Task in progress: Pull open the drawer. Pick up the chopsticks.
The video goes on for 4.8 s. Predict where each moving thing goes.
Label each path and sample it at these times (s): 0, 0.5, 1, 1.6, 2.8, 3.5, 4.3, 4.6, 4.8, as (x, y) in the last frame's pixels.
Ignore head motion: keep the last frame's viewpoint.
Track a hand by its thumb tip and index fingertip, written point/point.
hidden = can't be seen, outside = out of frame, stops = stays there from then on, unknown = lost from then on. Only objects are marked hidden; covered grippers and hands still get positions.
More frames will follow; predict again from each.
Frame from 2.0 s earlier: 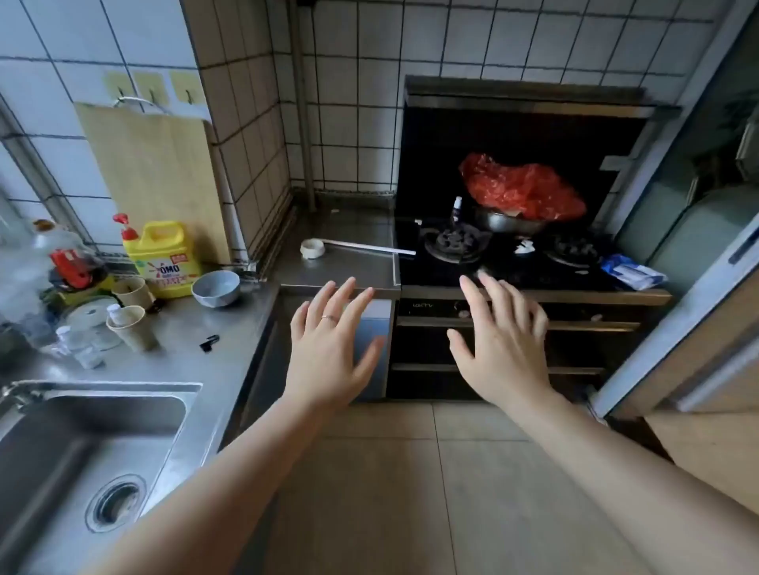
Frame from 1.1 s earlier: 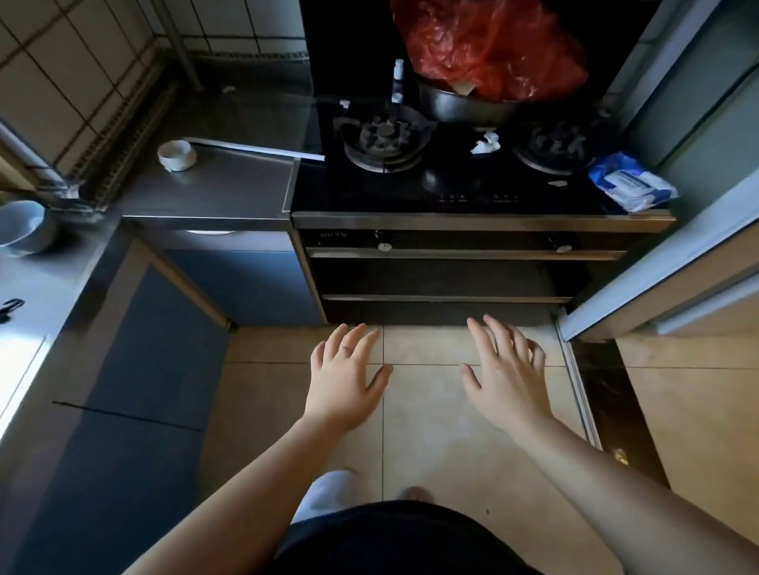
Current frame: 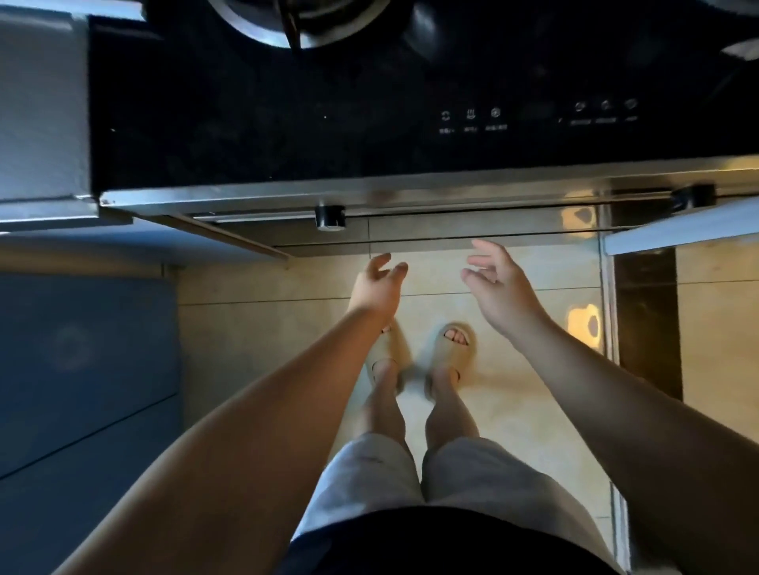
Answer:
stainless steel drawer: (451, 218) (451, 218) (444, 213) (474, 231) (487, 312) (491, 390) (491, 390) hidden hidden
left hand: (402, 264)/(393, 256) (400, 221)/(401, 209) (408, 224)/(409, 211) (408, 281)/(409, 267) (409, 413)/(419, 411) (283, 466)/(229, 421) outside outside outside
right hand: (465, 266)/(470, 239) (468, 215)/(459, 202) (471, 221)/(464, 204) (473, 275)/(465, 258) (486, 397)/(468, 391) (332, 447)/(289, 372) outside outside outside

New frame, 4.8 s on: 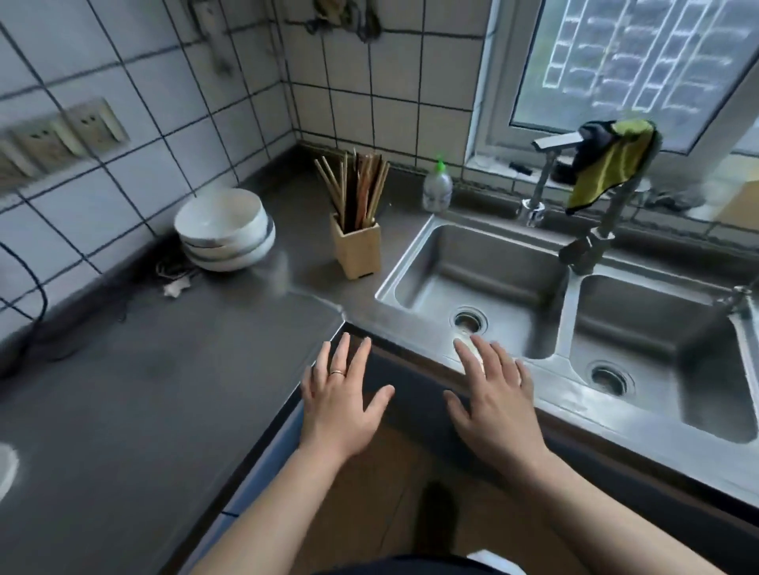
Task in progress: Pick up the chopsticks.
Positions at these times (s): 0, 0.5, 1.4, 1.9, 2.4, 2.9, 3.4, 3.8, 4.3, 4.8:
small bunch of mostly wooden chopsticks: hidden hidden (338, 192) (334, 195) (333, 179) (330, 151) (329, 91) (372, 53) (517, 125) outside
bunch of multicolored chopsticks: hidden hidden (369, 183) (370, 185) (384, 184) (399, 155) (432, 106) (479, 71) (643, 167) outside
left hand: (387, 382)/(363, 335) (355, 260)/(325, 233) (357, 195)/(358, 195) (346, 190)/(351, 191) (336, 170)/(341, 167) (333, 145)/(342, 141) (334, 85)/(345, 81) (380, 49)/(392, 42) (531, 121)/(550, 111) outside
right hand: (448, 393)/(459, 345) (403, 255)/(410, 219) (356, 186)/(361, 182) (369, 179)/(362, 188) (391, 167)/(383, 167) (411, 124)/(403, 127) (448, 70)/(435, 75) (502, 31)/(485, 35) (692, 128)/(667, 125) outside

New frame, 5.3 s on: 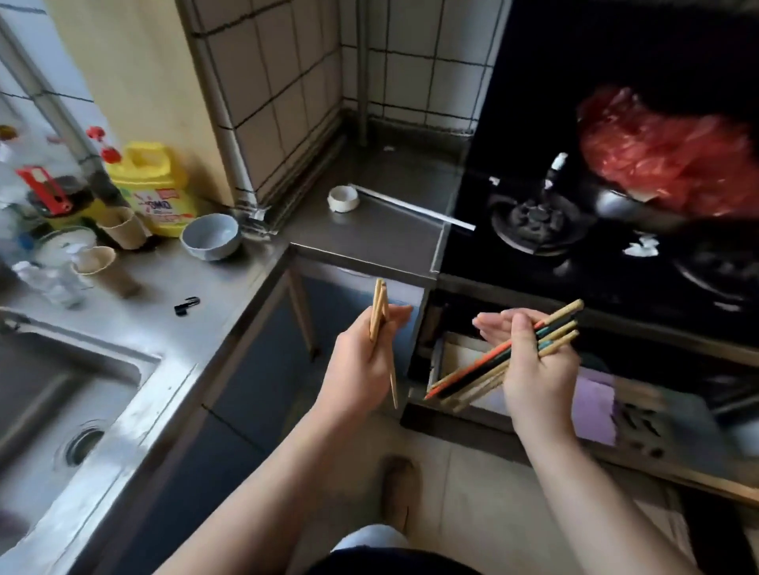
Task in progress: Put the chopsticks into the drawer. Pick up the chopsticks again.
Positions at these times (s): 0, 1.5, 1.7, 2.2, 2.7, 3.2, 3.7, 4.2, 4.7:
small bunch of mostly wooden chopsticks: (381, 332) (520, 366) (505, 372) (493, 394) hidden hidden hidden hidden hidden
bunch of multicolored chopsticks: (504, 358) (562, 372) (544, 383) (514, 401) hidden hidden hidden hidden hidden
left hand: (390, 321)/(406, 311) (527, 364)/(534, 365) (511, 366)/(515, 371) (492, 392)/(492, 392) (501, 389)/(486, 383) (526, 344)/(510, 326) (544, 359)/(517, 327) (442, 465)/(387, 434) outside
right hand: (521, 316)/(504, 315) (568, 352)/(560, 354) (544, 359)/(538, 361) (513, 388)/(518, 391) (537, 391)/(537, 391) (565, 355)/(569, 345) (563, 364)/(561, 329) (478, 457)/(450, 411) outside

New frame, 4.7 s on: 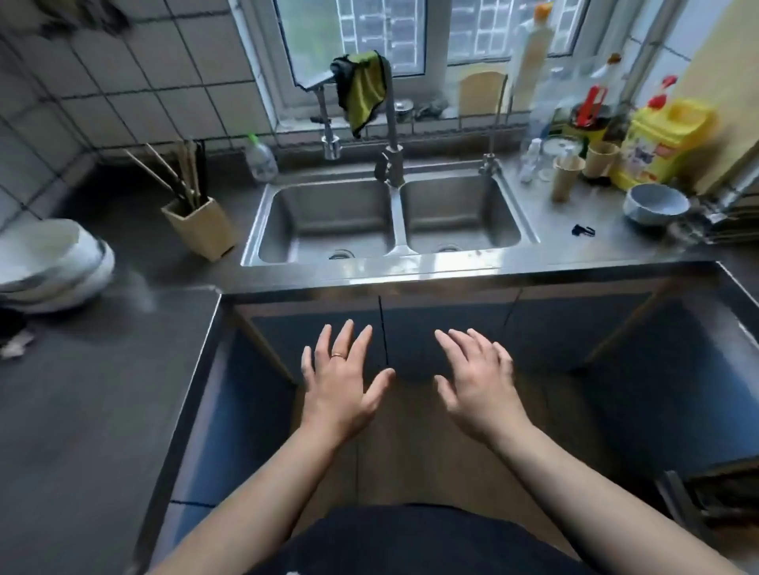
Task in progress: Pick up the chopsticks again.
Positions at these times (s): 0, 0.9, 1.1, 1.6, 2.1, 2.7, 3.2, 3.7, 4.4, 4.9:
bunch of wooden and black chopsticks: hidden hidden hidden hidden (174, 174) (151, 174) (127, 142) (142, 109) (349, 176) (591, 290)
bunch of dark, red and wooden chopsticks: hidden hidden hidden hidden (191, 163) (193, 166) (198, 138) (241, 101) (432, 198) (693, 388)
left hand: (388, 368)/(367, 325) (197, 255)/(174, 242) (185, 228)/(158, 224) (187, 188)/(159, 183) (190, 182)/(187, 177) (161, 173)/(173, 170) (131, 137)/(143, 137) (147, 106)/(158, 104) (355, 172)/(368, 173) (606, 294)/(623, 304)
right hand: (438, 379)/(441, 335) (244, 245)/(236, 216) (225, 214)/(218, 189) (188, 171)/(209, 161) (178, 160)/(183, 156) (183, 162)/(176, 168) (195, 116)/(182, 124) (240, 70)/(227, 72) (449, 161)/(431, 155) (745, 353)/(717, 327)

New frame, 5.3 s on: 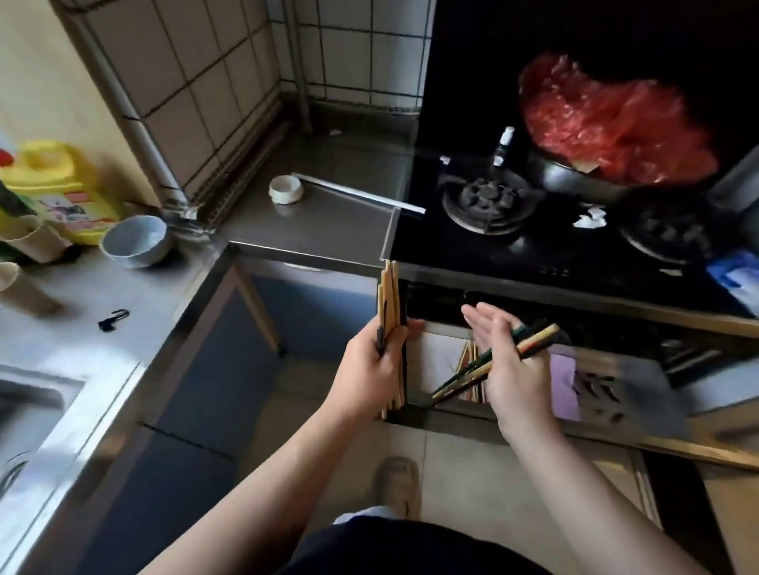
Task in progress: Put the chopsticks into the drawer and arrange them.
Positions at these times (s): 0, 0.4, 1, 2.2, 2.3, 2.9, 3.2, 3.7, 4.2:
bunch of wooden and black chopsticks: (390, 334) (489, 286) (510, 327) (457, 373) hidden hidden hidden hidden hidden
bunch of dark, red and wooden chopsticks: (496, 360) (575, 316) (570, 337) (493, 380) hidden hidden hidden hidden hidden
single black chopstick: hidden hidden hidden hidden (498, 379) (498, 375) (507, 373) (507, 358) (507, 358)
left hand: (399, 327)/(421, 325) (497, 287)/(511, 288) (515, 324)/(522, 327) (447, 372)/(445, 363) (449, 366)/(445, 363) (444, 381)/(446, 385) (445, 381)/(449, 383) (444, 377)/(445, 378) (451, 379)/(453, 380)
right hand: (497, 318)/(473, 310) (582, 281)/(565, 273) (567, 310)/(554, 310) (497, 373)/(502, 370) (504, 376)/(508, 373) (492, 385)/(496, 388) (505, 385)/(506, 387) (494, 380)/(498, 382) (503, 374)/(503, 378)

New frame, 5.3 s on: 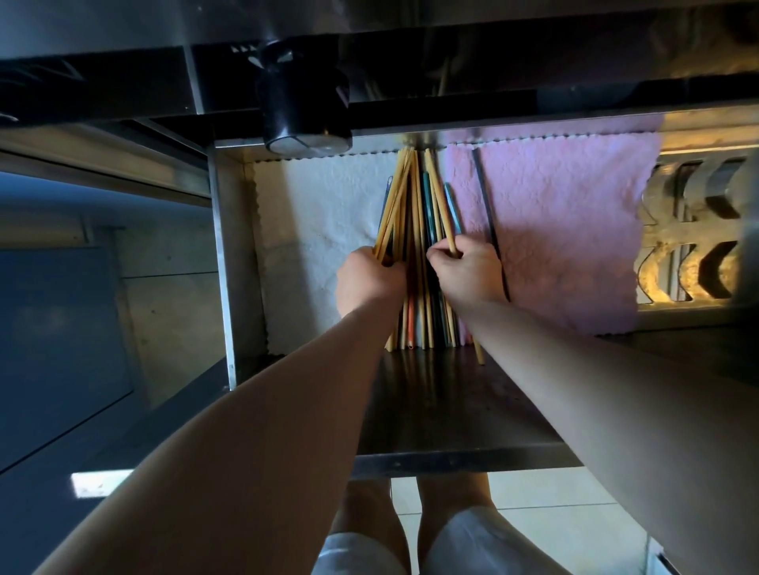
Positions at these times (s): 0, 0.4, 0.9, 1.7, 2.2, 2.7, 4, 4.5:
bunch of light wooden chopsticks: (384, 239) (372, 245) (344, 251) (342, 256) (338, 247) (328, 245) (375, 245) (348, 254)
bunch of light wooden chopsticks: (451, 243) (444, 242) (424, 240) (409, 236) (427, 241) (447, 250) (466, 253) (430, 244)
left hand: (398, 264)/(391, 266) (378, 261)/(380, 272) (353, 258)/(358, 267) (351, 270)/(363, 263) (349, 261)/(346, 271) (342, 267)/(338, 271) (379, 253)/(379, 266) (357, 267)/(363, 277)
right hand: (433, 249)/(429, 250) (429, 250)/(427, 246) (411, 246)/(420, 247) (402, 249)/(414, 247) (409, 244)/(423, 254) (432, 246)/(431, 262) (441, 245)/(436, 261) (417, 254)/(429, 253)

